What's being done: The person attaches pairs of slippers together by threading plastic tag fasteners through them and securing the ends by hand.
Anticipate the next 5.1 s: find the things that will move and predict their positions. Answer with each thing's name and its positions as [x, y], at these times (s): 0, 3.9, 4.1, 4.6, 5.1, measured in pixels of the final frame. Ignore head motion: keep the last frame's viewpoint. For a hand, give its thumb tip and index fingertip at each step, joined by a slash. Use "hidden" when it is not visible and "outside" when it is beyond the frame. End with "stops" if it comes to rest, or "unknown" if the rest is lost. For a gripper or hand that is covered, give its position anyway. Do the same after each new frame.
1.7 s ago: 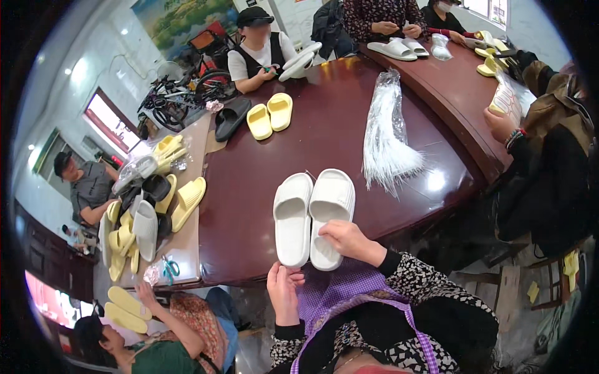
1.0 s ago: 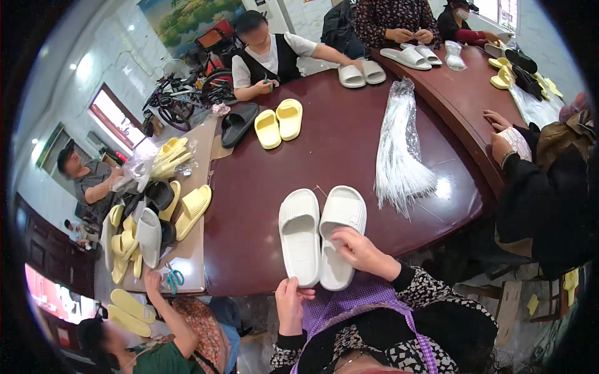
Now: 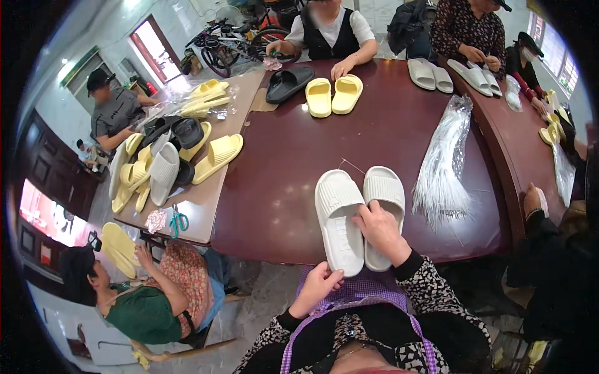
thin plastic tag fastener: hidden hidden [418, 219] [405, 224] [405, 223]
right hand: [358, 219]/[363, 213] [436, 221]/[437, 215] [417, 238]/[417, 232] [394, 242]/[395, 236] [395, 240]/[395, 232]

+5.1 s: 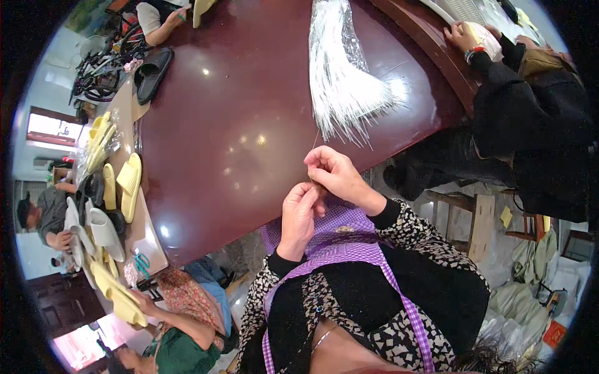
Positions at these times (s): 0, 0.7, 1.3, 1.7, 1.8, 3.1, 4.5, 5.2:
yellow slipper: hidden [153, 214] [153, 214] [153, 214] [153, 214] [153, 214] [221, 206] [212, 222]
yellow slipper: hidden [170, 183] [170, 183] [170, 183] [170, 183] [170, 183] [264, 151] [293, 125]
thin plastic tag fastener: [314, 143] [305, 178] [299, 194] [288, 203] [285, 204] hidden [273, 94] [261, 94]
left hand: [313, 186]/[317, 186] [299, 215]/[301, 215] [281, 258]/[283, 257] [256, 279]/[258, 277] [252, 284]/[253, 281] [202, 237]/[202, 229] [207, 240]/[212, 230] [175, 263]/[177, 254]
right hand: [312, 168]/[308, 159] [337, 95]/[332, 76] [339, 88]/[335, 72] [336, 88]/[335, 72] [335, 88]/[334, 72] [270, 191]/[251, 193] [284, 138]/[281, 146] [339, 88]/[337, 104]

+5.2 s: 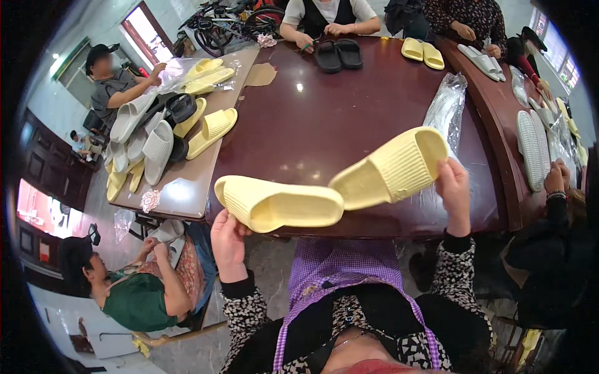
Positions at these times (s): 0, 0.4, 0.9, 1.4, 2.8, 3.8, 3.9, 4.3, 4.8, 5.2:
yellow slipper: [278, 204] [297, 191] [345, 215] stops
yellow slipper: [390, 169] [383, 196] [386, 222] stops
thin plastic tag fastener: [391, 135] [390, 132] [398, 117] [406, 134] [365, 205] [367, 138] [351, 140] [346, 166] [365, 145] [370, 142]
left hand: [231, 212]/[236, 206] [266, 169]/[271, 165] [354, 193]/[359, 177] [370, 224]/[370, 218] [350, 221]/[350, 220] [348, 208]/[347, 207] [351, 209]/[350, 208] [359, 214]/[359, 212] [349, 193]/[352, 184] [363, 157]/[362, 151]
right hand: [441, 160]/[434, 169] [412, 155]/[411, 164] [399, 155]/[383, 163] [406, 165]/[388, 169] [382, 193]/[388, 199] [372, 147]/[372, 145] [360, 147]/[359, 144] [347, 161]/[345, 159] [373, 147]/[373, 147] [373, 151]/[373, 149]

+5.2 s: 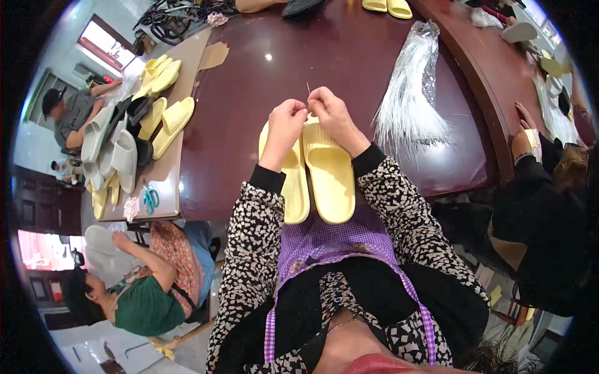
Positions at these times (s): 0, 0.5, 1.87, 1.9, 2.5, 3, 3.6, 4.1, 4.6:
yellow slipper: [291, 173] [291, 173] [291, 173] [291, 173] [291, 173] [291, 173] [291, 173] [291, 173] [280, 164]
yellow slipper: [329, 170] [329, 170] [329, 170] [329, 170] [329, 170] [329, 170] [329, 170] [329, 170] [323, 159]
thin plastic tag fastener: [308, 93] [302, 103] [302, 106] [302, 106] [303, 108] [301, 108] [302, 109] hidden hidden
left hand: [304, 109]/[303, 104] [293, 106]/[295, 107] [295, 106]/[295, 105] [295, 106]/[295, 105] [298, 108]/[298, 107] [296, 108]/[296, 107] [298, 110]/[300, 110] [244, 127]/[241, 118] [266, 198]/[265, 190]
right hand: [312, 100]/[311, 99] [313, 109]/[313, 110] [311, 108]/[311, 109] [311, 108]/[311, 109] [312, 109]/[311, 110] [310, 111]/[309, 112] [307, 110]/[308, 110] [326, 129]/[323, 119] [298, 154]/[296, 129]

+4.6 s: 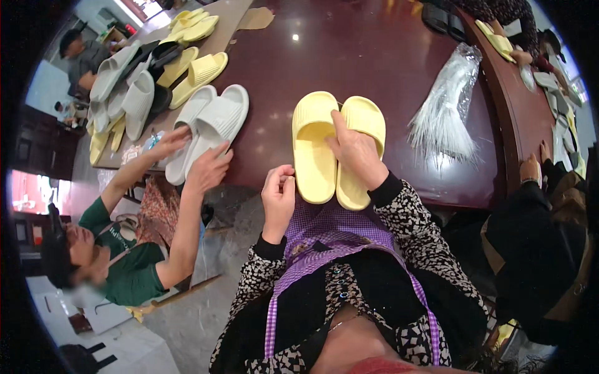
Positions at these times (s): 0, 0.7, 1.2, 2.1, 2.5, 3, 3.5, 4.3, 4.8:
yellow slipper: [315, 147] [470, 103] [530, 140] [548, 138] [548, 138] [548, 138] [548, 138] hidden hidden
yellow slipper: [360, 152] [496, 123] [548, 160] [551, 143] [551, 143] hidden hidden hidden hidden
off-white slipper: [190, 134] [190, 134] [190, 134] [226, 115] [286, 102] [296, 109] stops
off-white slipper: [217, 127] [217, 127] [217, 127] [266, 112] [327, 112] [343, 115] stops
thin plastic tag fastener: hidden hidden hidden hidden hidden hidden hidden [395, 156] [342, 183]
left hand: [289, 177]/[290, 169] [244, 178]/[240, 169] [243, 184]/[236, 175] [247, 104]/[236, 110] [306, 96]/[294, 101] [314, 127]/[310, 115] [390, 164]/[397, 151] [371, 163]/[371, 161] [306, 177]/[309, 175]
right hand: [332, 140]/[336, 115] [489, 104]/[496, 89] [525, 114]/[531, 107] [417, 168]/[416, 163] [413, 166]/[412, 161] [431, 161]/[433, 153] [417, 161]/[419, 156] [423, 131]/[430, 115] unknown

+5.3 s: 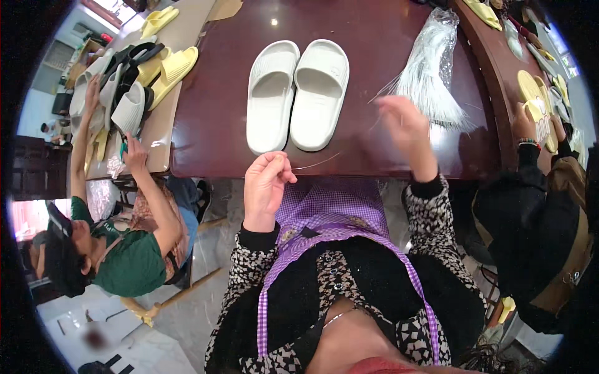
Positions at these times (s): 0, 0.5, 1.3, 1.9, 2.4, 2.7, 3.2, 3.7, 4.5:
thin plastic tag fastener: [314, 165] [307, 156] [314, 142] [308, 101] [313, 101] [316, 92] hidden hidden hidden
left hand: [280, 157]/[284, 156] [296, 174]/[300, 170] [296, 163]/[293, 161] [293, 105]/[289, 107] [275, 129]/[270, 132] [289, 117]/[285, 118] [297, 95]/[292, 96] stops
right hand: [387, 111]/[383, 99] [330, 146]/[319, 141] [329, 121]/[330, 120] [352, 80]/[341, 67] [356, 59]/[352, 56] [347, 49]/[344, 46] [320, 46]/[325, 43] [314, 44]/[317, 41] [289, 51]/[288, 52]

